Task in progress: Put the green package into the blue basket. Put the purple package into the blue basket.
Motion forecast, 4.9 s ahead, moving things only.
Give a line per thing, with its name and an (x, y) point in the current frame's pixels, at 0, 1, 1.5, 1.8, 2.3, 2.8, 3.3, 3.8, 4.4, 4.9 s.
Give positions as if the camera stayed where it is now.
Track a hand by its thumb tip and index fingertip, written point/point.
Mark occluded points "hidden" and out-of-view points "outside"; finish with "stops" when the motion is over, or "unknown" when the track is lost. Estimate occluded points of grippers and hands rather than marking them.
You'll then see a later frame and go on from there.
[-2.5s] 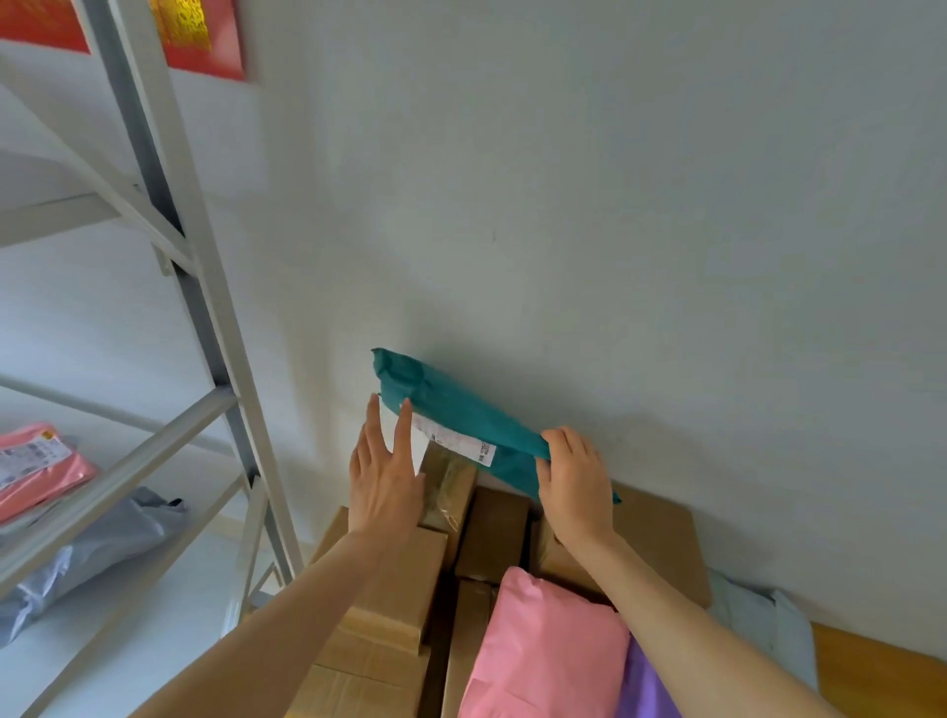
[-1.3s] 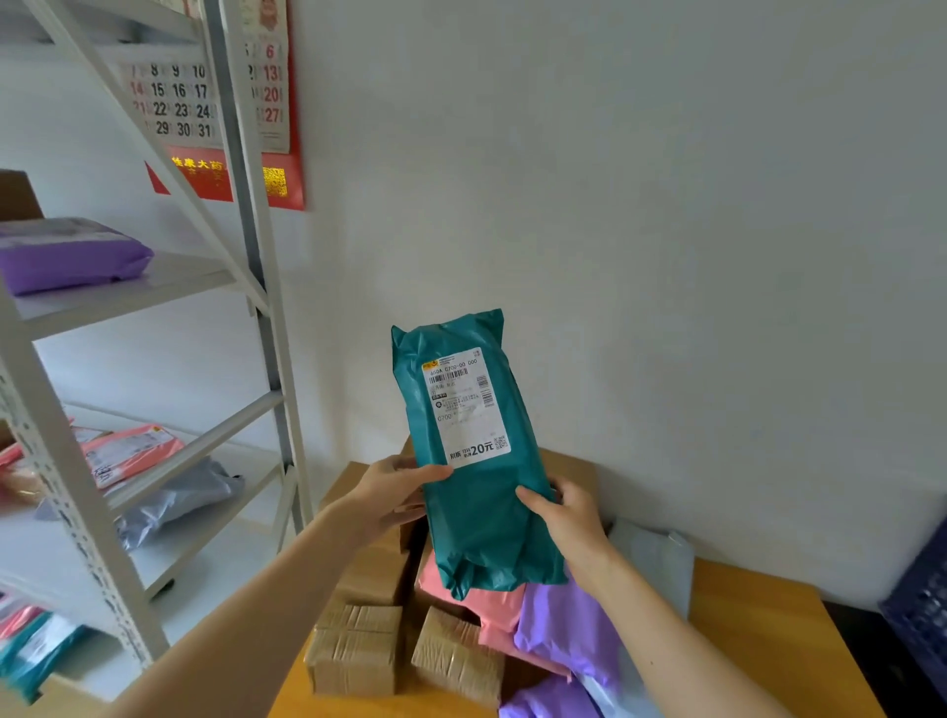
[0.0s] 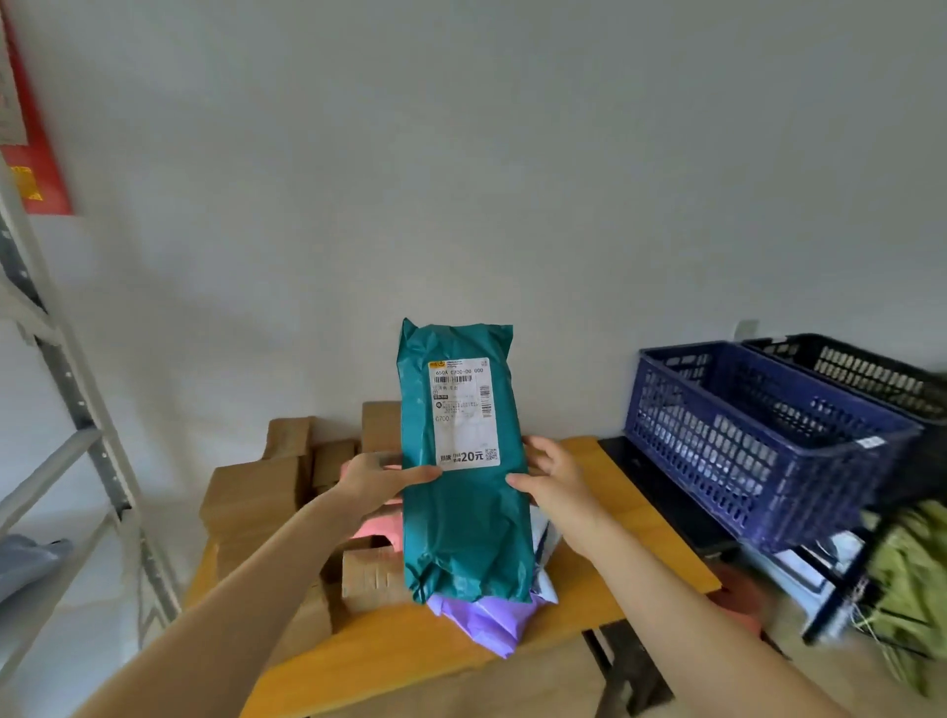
green package with white label: (463, 462) (910, 478) (878, 394) (843, 361) (820, 377) (792, 398) (761, 416) (751, 421) (773, 405) (833, 378)
left hand: (440, 469)/(418, 460) (879, 463)/(811, 459) (842, 387)/(815, 393) (817, 361)/(789, 366) (789, 380)/(768, 383) (765, 404)/(746, 408) (741, 417)/(720, 423) (742, 424)/(716, 429) (739, 402)/(712, 404) (737, 356)/(712, 356)
right hand: (508, 479)/(520, 439) (919, 496)/(923, 470) (892, 404)/(892, 388) (855, 372)/(853, 356) (816, 386)/(811, 375) (786, 406)/(773, 398) (760, 419)/(752, 412) (759, 423)/(748, 415) (755, 401)/(742, 392) (737, 359)/(722, 346)

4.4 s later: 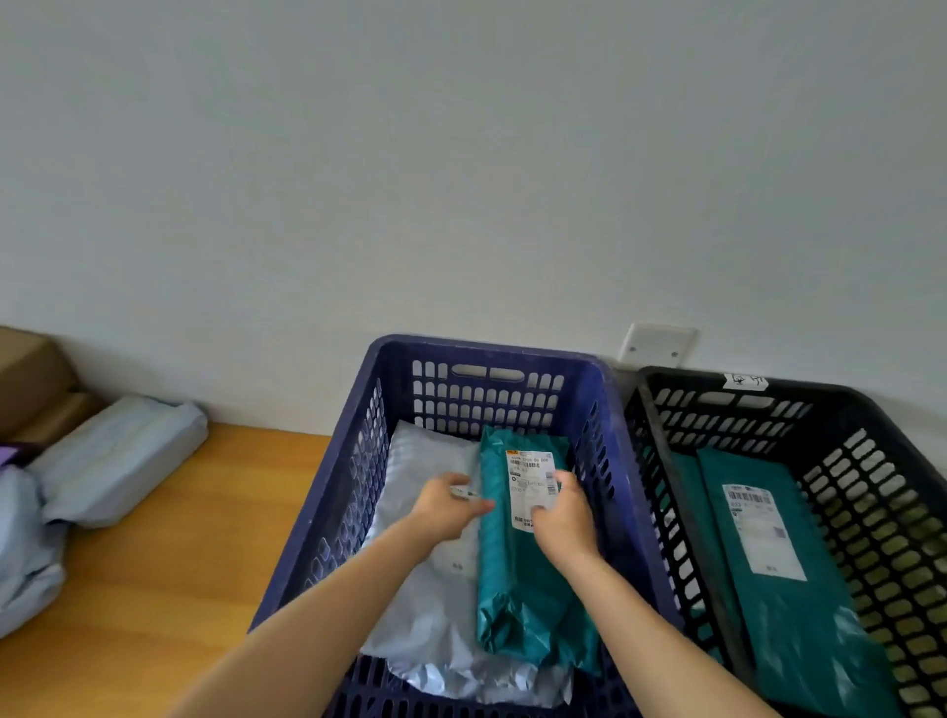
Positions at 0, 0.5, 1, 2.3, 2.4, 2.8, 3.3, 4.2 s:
green package with white label: (530, 545) (510, 553) stops
left hand: (492, 501)/(467, 478) (363, 438)/(336, 413) outside outside outside outside outside outside
right hand: (541, 508)/(544, 475) (438, 432)/(441, 386) (167, 487)/(177, 432) outside outside outside outside outside

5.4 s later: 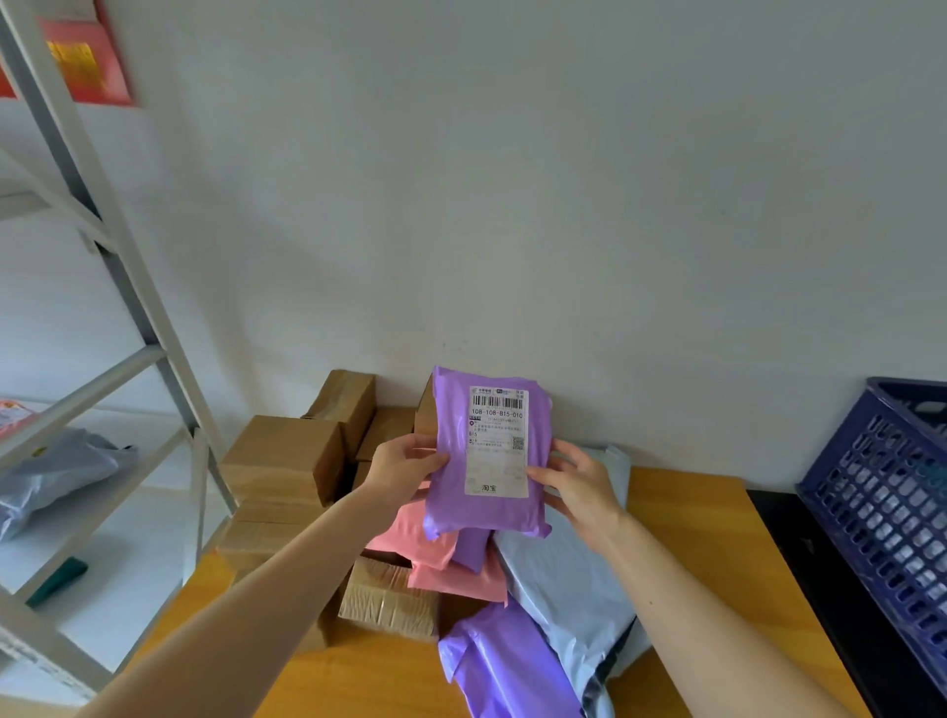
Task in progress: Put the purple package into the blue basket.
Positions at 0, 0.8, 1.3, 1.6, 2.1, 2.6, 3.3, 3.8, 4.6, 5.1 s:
purple package with white label: (490, 452) (681, 539) outside outside outside outside outside outside outside outside
left hand: (445, 459)/(443, 449) (647, 526)/(631, 517) outside/(939, 676) outside outside outside outside outside outside outside
right hand: (525, 470)/(534, 440) (729, 572)/(732, 541) outside outside outside outside outside outside outside outside

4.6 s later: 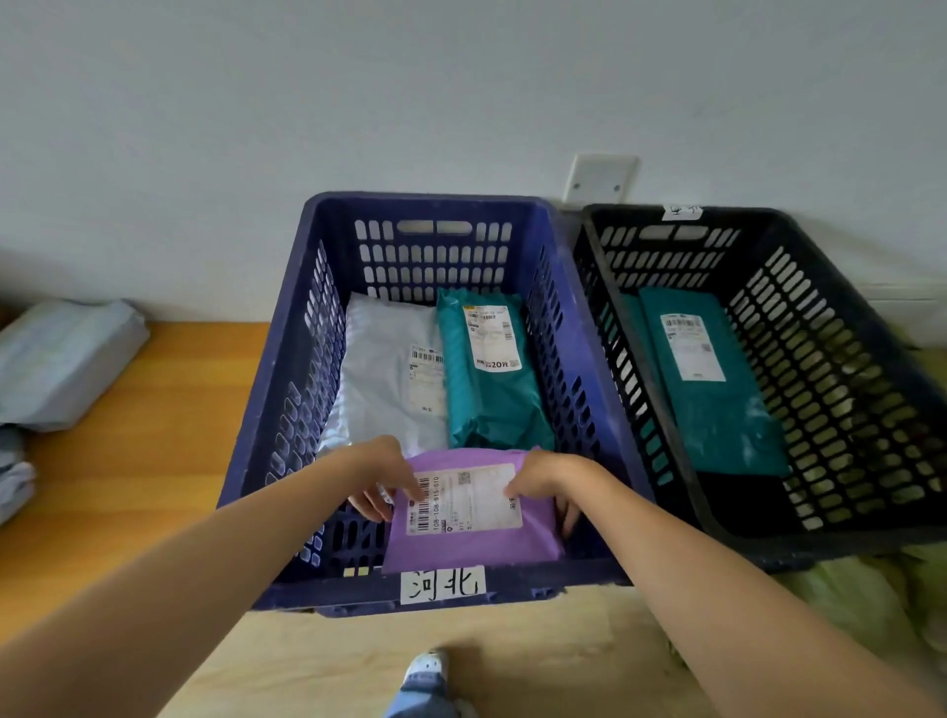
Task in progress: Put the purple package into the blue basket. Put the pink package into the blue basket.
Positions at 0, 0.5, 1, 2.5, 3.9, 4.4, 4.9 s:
purple package with white label: (471, 509) (478, 525) (473, 529) (477, 526) hidden hidden hidden
left hand: (419, 501)/(401, 491) (420, 520)/(406, 502) (422, 506)/(457, 477) (370, 524)/(429, 534) outside outside outside
right hand: (513, 485)/(534, 453) (509, 494)/(525, 471) (499, 481)/(479, 462) (499, 501)/(483, 466) outside outside outside

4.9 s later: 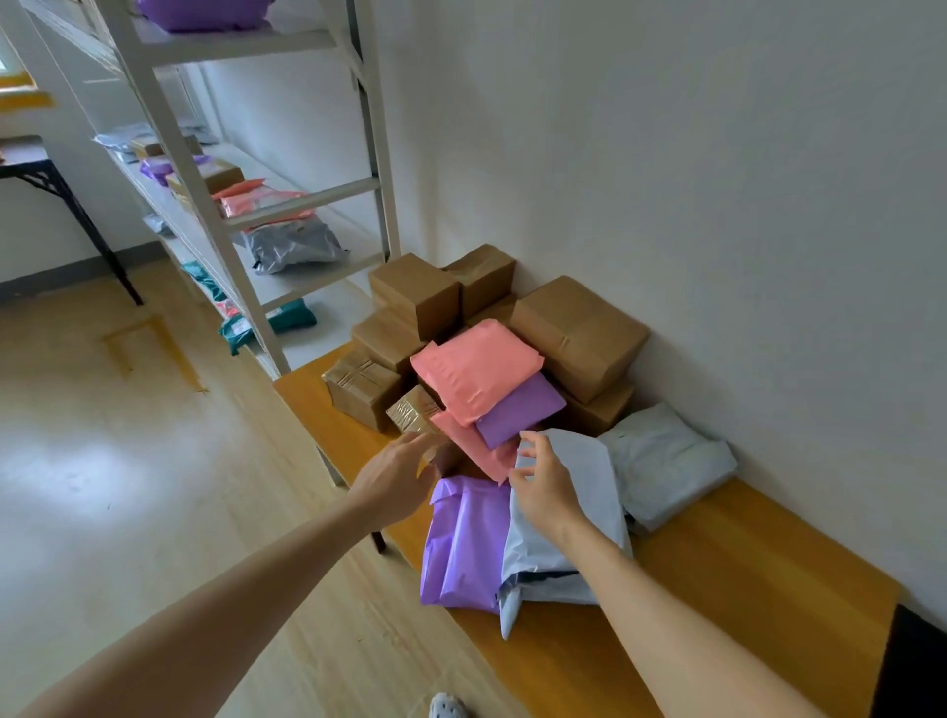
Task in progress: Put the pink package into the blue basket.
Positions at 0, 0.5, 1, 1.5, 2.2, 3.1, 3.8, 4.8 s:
pink package with white label: (478, 367) (478, 367) (480, 367) (492, 350) (527, 368) (493, 327) (466, 299) outside
left hand: (433, 457)/(448, 429) (443, 373)/(443, 351) (465, 357)/(454, 339) (475, 344)/(469, 324) (482, 361)/(488, 334) (454, 312)/(468, 310) (433, 285)/(448, 272) (613, 602)/(665, 567)
right hand: (517, 466)/(521, 432) (505, 418)/(518, 399) (497, 380)/(515, 381) (508, 373)/(516, 367) (547, 400)/(547, 392) (549, 367)/(566, 338) (487, 318)/(534, 306) outside

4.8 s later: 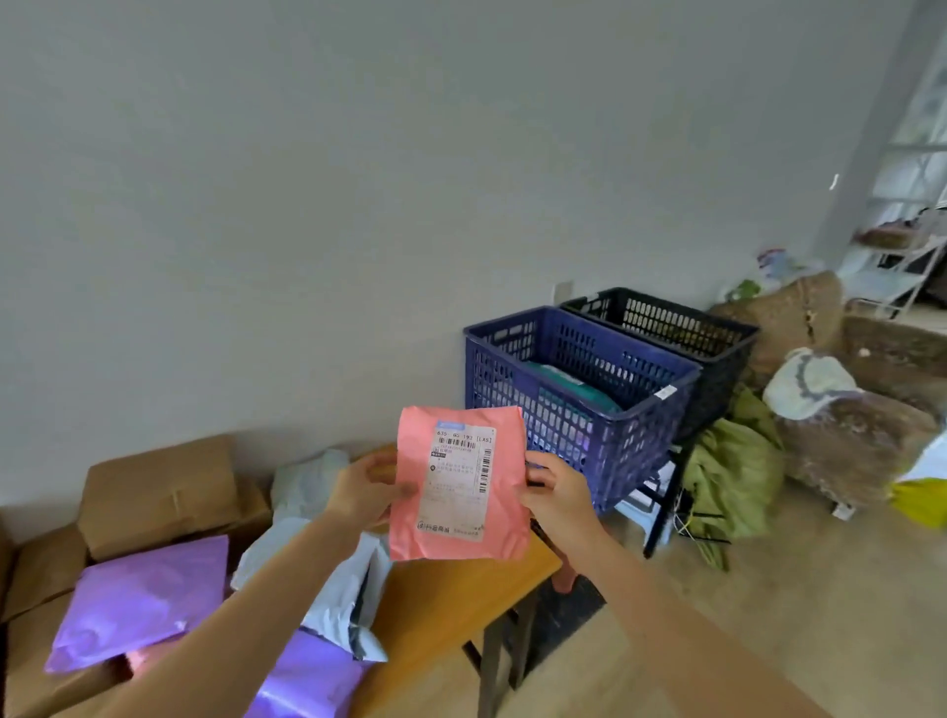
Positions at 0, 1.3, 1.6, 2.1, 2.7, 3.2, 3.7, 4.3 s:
pink package with white label: (460, 483) (674, 333) (641, 331) (618, 373) (610, 404) (609, 405) (604, 413) (599, 416)
left hand: (411, 492)/(403, 464) (614, 350)/(606, 340) (588, 357)/(583, 347) (576, 408)/(573, 408) (572, 425)/(549, 415) (600, 439)/(615, 426) (606, 453)/(627, 445) (604, 451)/(617, 453)
right hand: (508, 487)/(515, 455) (682, 352)/(675, 334) (645, 348)/(638, 335) (622, 394)/(619, 386) (613, 427)/(610, 425) (608, 424)/(587, 409) (606, 438)/(583, 435) (602, 438)/(579, 440)

